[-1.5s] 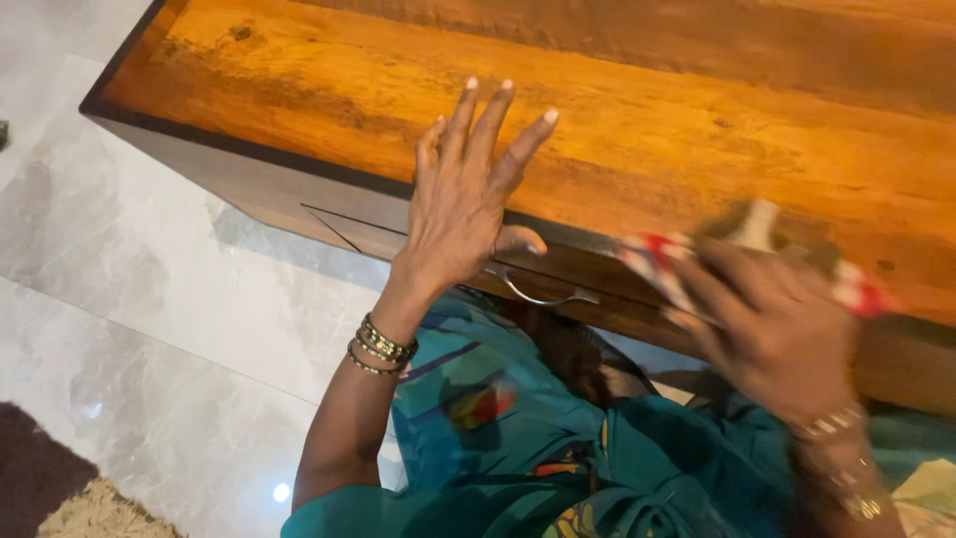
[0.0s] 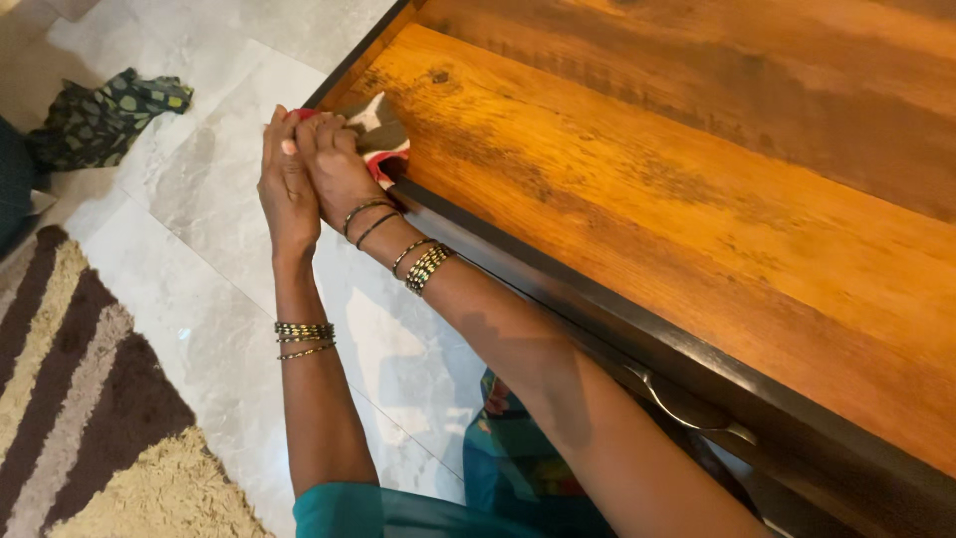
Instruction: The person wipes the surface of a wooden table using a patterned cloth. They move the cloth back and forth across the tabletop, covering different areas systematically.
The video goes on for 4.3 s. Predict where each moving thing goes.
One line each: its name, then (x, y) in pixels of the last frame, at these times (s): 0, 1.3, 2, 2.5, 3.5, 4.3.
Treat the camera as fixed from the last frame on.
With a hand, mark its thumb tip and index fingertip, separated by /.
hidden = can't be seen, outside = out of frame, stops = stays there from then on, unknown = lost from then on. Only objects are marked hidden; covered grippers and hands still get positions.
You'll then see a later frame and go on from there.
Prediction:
red, olive and cream patterned cloth: (363, 138) (861, 394) outside outside (870, 403) outside
left hand: (284, 138)/(294, 114) (815, 479)/(759, 358) (729, 404)/(695, 333) (712, 403)/(693, 338) (700, 383)/(673, 331) (688, 411)/(678, 345)
right hand: (314, 157)/(313, 114) (746, 384)/(764, 350) outside outside (749, 385)/(770, 354) outside

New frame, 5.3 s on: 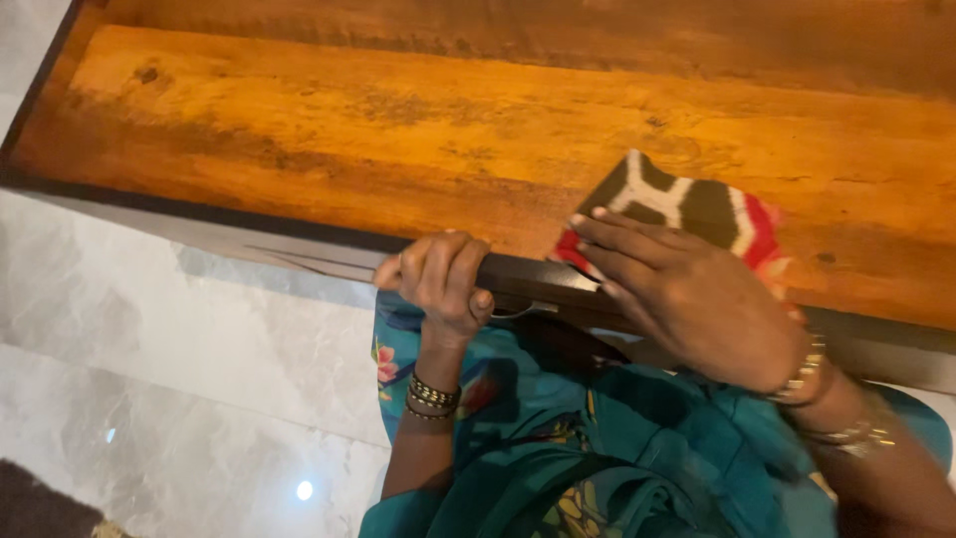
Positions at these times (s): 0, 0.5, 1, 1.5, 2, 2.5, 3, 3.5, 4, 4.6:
red, olive and cream patterned cloth: (675, 221) (785, 276) (750, 269) (712, 262) (495, 242) (483, 242) (763, 279) (797, 287) (610, 264) (502, 242)
left hand: (486, 288)/(482, 243) (479, 222)/(466, 242) (477, 279)/(463, 255) (493, 266)/(478, 247) (356, 261)/(377, 219) (365, 260)/(378, 224) (355, 262)/(377, 234) (360, 272)/(379, 231) (363, 270)/(381, 230) (367, 266)/(380, 227)
right hand: (607, 293)/(592, 252) (679, 292)/(696, 265) unknown

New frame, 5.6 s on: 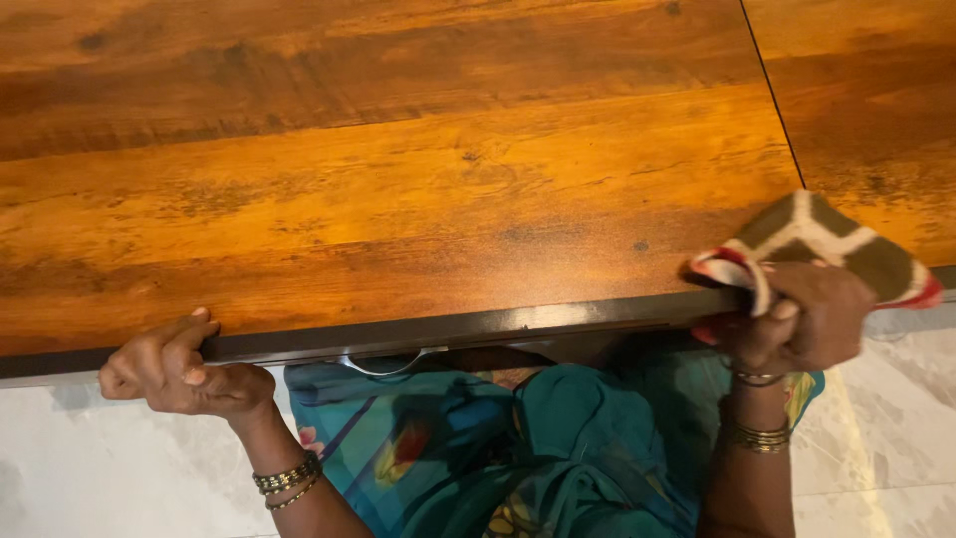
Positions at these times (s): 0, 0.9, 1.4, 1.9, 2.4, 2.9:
red, olive and cream patterned cloth: (814, 254) (867, 255) (686, 341) (483, 358) (594, 320) (524, 325)
right hand: (788, 300)/(765, 272) (844, 334)/(855, 291) (603, 379)/(633, 337) (441, 354)/(422, 368) (536, 335)/(547, 314) (472, 348)/(485, 311)

